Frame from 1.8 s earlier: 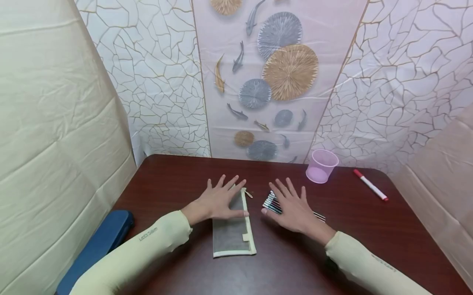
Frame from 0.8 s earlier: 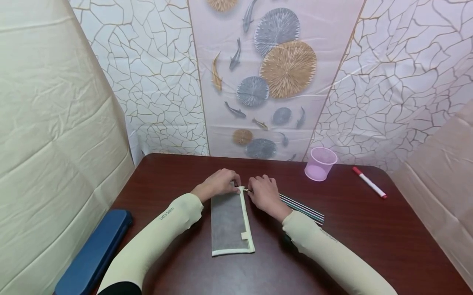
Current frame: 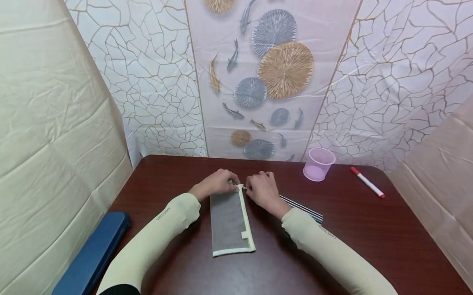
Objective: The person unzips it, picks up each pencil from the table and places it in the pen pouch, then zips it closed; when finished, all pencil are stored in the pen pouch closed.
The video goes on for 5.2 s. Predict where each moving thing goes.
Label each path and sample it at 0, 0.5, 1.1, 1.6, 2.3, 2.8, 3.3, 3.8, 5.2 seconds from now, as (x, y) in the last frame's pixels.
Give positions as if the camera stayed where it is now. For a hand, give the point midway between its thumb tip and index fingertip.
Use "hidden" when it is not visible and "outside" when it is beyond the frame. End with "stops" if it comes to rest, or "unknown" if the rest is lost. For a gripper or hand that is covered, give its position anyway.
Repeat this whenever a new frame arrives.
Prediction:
mesh zipper pen pouch: (231, 221) (230, 220) (226, 211) (223, 200) (230, 200) (237, 217) (237, 217) (231, 217) (232, 220)
left hand: (244, 187) (242, 182) (240, 176) (235, 167) (245, 164) (253, 177) (252, 179) (252, 213) (243, 213)
right hand: (253, 188) (253, 188) (253, 198) (261, 229) (259, 210) (258, 202) (259, 204) (252, 204) (256, 206)

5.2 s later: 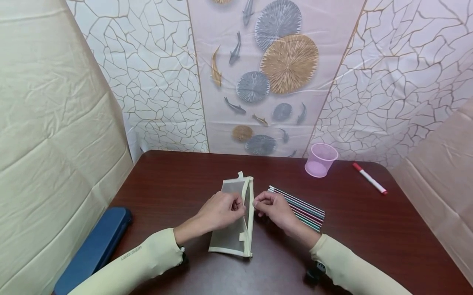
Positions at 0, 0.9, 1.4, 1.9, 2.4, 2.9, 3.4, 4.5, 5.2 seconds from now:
mesh zipper pen pouch: (234, 217) (243, 224) (239, 229) (237, 230) (236, 230) (235, 230) (235, 230) (235, 229) (236, 226)
black striped pencil: (297, 199) (297, 199) (297, 199) (297, 199) (297, 199) (297, 199) (297, 198) (292, 187) (253, 194)
left hand: (245, 210) (234, 213) (243, 211) (243, 211) (241, 212) (242, 212) (242, 211) (242, 210) (243, 207)
right hand: (258, 203) (263, 203) (259, 202) (284, 189) (292, 191) (291, 192) (292, 191) (286, 181) (258, 183)

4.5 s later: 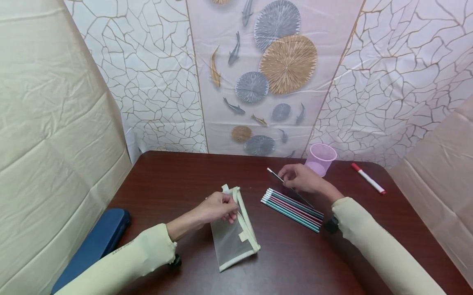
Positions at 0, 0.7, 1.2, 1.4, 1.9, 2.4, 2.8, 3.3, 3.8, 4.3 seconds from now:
black striped pencil: (291, 188) (252, 194) (246, 211) (244, 214) (242, 215) hidden hidden hidden hidden hidden
right hand: (285, 181) (257, 183) (250, 201) (248, 203) (250, 200) (274, 182) (287, 181) (291, 190) stops

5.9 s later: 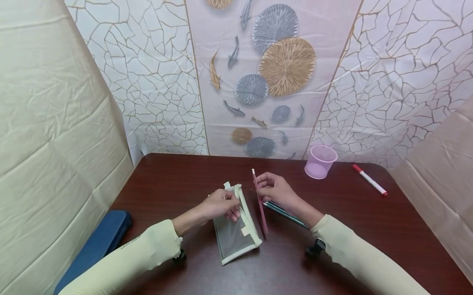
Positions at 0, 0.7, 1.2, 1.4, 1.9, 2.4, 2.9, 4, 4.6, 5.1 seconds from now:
pink striped pencil: (260, 202) (246, 214) (244, 216) hidden hidden hidden hidden hidden hidden hidden
teal striped pencil: (296, 205) (296, 205) (296, 205) (296, 205) (296, 205) (296, 205) (297, 205) (298, 196) (267, 192) (256, 203)
right hand: (260, 187) (250, 200) (251, 199) (259, 193) (286, 189) (294, 196) (294, 198) (292, 192) (270, 183) (260, 193)

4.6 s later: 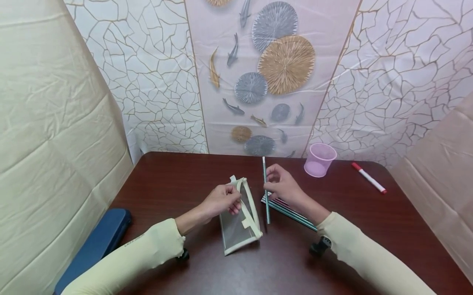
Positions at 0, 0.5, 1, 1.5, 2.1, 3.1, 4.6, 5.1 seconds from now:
teal striped pencil: (266, 190) (255, 201) (254, 204) (251, 207) (246, 210) hidden hidden hidden
right hand: (269, 181) (260, 191) (258, 195) (255, 197) (250, 200) (280, 181) (297, 197) (296, 194)

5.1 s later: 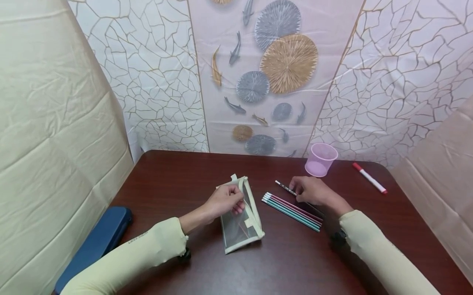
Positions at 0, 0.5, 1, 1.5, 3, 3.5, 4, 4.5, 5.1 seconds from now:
black striped pencil: (300, 198) (288, 187) (262, 195) (253, 203) hidden hidden hidden hidden hidden
right hand: (297, 193) (287, 180) (268, 188) (259, 195) (288, 179) (294, 190) (294, 200) stops

